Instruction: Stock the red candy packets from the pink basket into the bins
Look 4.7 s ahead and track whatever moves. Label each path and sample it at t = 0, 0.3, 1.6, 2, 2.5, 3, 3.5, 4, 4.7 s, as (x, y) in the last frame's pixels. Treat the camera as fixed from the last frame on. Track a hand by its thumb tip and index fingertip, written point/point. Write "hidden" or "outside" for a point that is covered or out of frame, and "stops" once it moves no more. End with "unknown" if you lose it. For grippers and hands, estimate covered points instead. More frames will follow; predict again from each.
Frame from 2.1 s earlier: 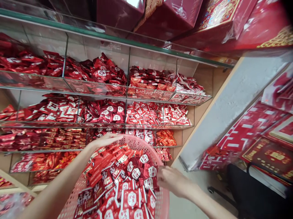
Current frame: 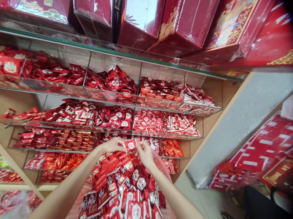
pink plastic basket of candy: (121, 192) (120, 195) (121, 190) (121, 185) (121, 183) (120, 187) stops
red and white candy packet: (130, 145) (130, 147) (153, 196) hidden hidden hidden hidden hidden hidden
left hand: (127, 151)/(127, 153) (126, 151)/(124, 152) (127, 151)/(124, 153) (126, 151)/(123, 152) stops
right hand: (136, 143)/(137, 146) (136, 142)/(134, 145) (160, 203)/(161, 210) (156, 149)/(155, 152) (142, 126)/(144, 126) (145, 127)/(145, 128) (148, 120)/(147, 121) (147, 124)/(148, 126) (143, 124)/(147, 129)

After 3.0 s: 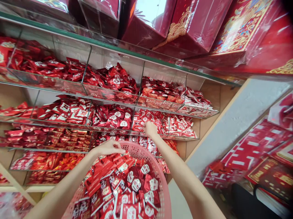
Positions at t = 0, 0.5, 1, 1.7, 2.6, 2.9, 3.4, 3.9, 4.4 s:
pink plastic basket of candy: (118, 189) (117, 189) (119, 187) (119, 189) (118, 197) (118, 192) (120, 183) (120, 180) (120, 178)
red and white candy packet: hidden hidden hidden (144, 125) outside (128, 200) hidden hidden hidden
right hand: (144, 128)/(144, 128) (147, 120)/(147, 121) (146, 124)/(147, 127) (142, 124)/(146, 129) outside/(131, 217) outside/(125, 209) (145, 129)/(144, 127) (134, 122)/(134, 123) (140, 123)/(138, 121)

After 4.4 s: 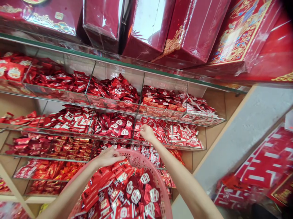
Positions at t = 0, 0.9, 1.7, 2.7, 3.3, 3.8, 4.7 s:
pink plastic basket of candy: (119, 193) (117, 208) (114, 216) (116, 210) (119, 204) (119, 198) (119, 212)
red and white candy packet: hidden (139, 158) (127, 167) outside hidden hidden hidden
left hand: (125, 156)/(117, 163) (126, 156)/(120, 163) (123, 161)/(122, 163) (127, 160)/(124, 162) (126, 160)/(122, 162) (124, 160)/(121, 162) (126, 161)/(124, 163)
right hand: (142, 132)/(140, 130) (147, 155)/(143, 150) (134, 164)/(133, 158) outside (141, 127)/(144, 134) (140, 129)/(142, 132) (136, 156)/(137, 162)

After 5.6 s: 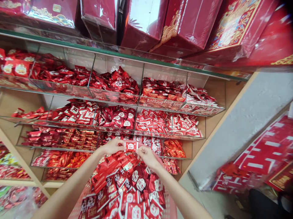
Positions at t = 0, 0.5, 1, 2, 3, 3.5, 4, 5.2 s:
pink plastic basket of candy: (123, 190) (122, 188) (124, 187) (121, 191) (120, 192) (120, 189) (124, 182) (121, 180)
red and white candy packet: (131, 146) (130, 146) (132, 149) (134, 148) (162, 206) (161, 214) hidden hidden
left hand: (126, 149)/(124, 151) (126, 148)/(123, 151) (130, 147)/(127, 150) (129, 145)/(127, 149) (131, 142)/(128, 149) (131, 142)/(127, 149) (129, 142)/(126, 149) (124, 139)/(121, 149)
right hand: (136, 150)/(138, 155) (136, 149)/(138, 154) (137, 145)/(137, 150) (138, 148)/(138, 151) (156, 207)/(157, 203) (155, 218)/(152, 209) (148, 134)/(149, 135) (146, 120)/(149, 121)

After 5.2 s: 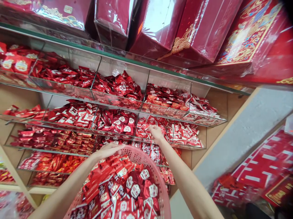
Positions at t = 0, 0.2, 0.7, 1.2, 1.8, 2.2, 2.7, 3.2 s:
pink plastic basket of candy: (118, 192) (119, 192) (120, 199) (119, 199) (118, 201) (114, 205) (114, 207) (115, 204)
red and white candy packet: (147, 128) (149, 131) (131, 163) (128, 159) (129, 159) (132, 160) (143, 207) outside
left hand: (124, 145)/(120, 155) (125, 147)/(121, 156) (128, 151)/(125, 157) (126, 153)/(124, 156) (127, 152)/(124, 155) (128, 152)/(127, 155) (129, 149)/(126, 155) (129, 148)/(125, 155)
right hand: (147, 126)/(150, 128) (152, 132)/(154, 135) (139, 163)/(141, 165) (135, 157)/(137, 162) (136, 157)/(138, 162) (139, 160)/(141, 165) (152, 201)/(154, 203) outside

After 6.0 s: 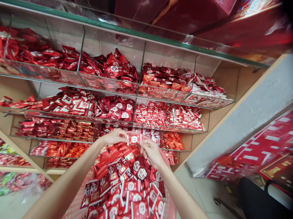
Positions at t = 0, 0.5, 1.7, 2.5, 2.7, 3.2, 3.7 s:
pink plastic basket of candy: (121, 181) (118, 186) (117, 186) (119, 178) (118, 176) stops
red and white candy packet: (134, 139) (137, 141) (145, 181) hidden hidden hidden hidden
left hand: (129, 141)/(127, 143) (130, 141)/(129, 142) (128, 141)/(126, 142) (125, 142)/(122, 142) (122, 142)/(120, 143) (120, 140)/(117, 143) (123, 138)/(120, 142)
right hand: (141, 142)/(141, 145) (143, 144)/(144, 147) (154, 181)/(154, 188) (156, 122)/(155, 123) (147, 113)/(150, 111) (143, 112)/(146, 112) (151, 112)/(152, 114)

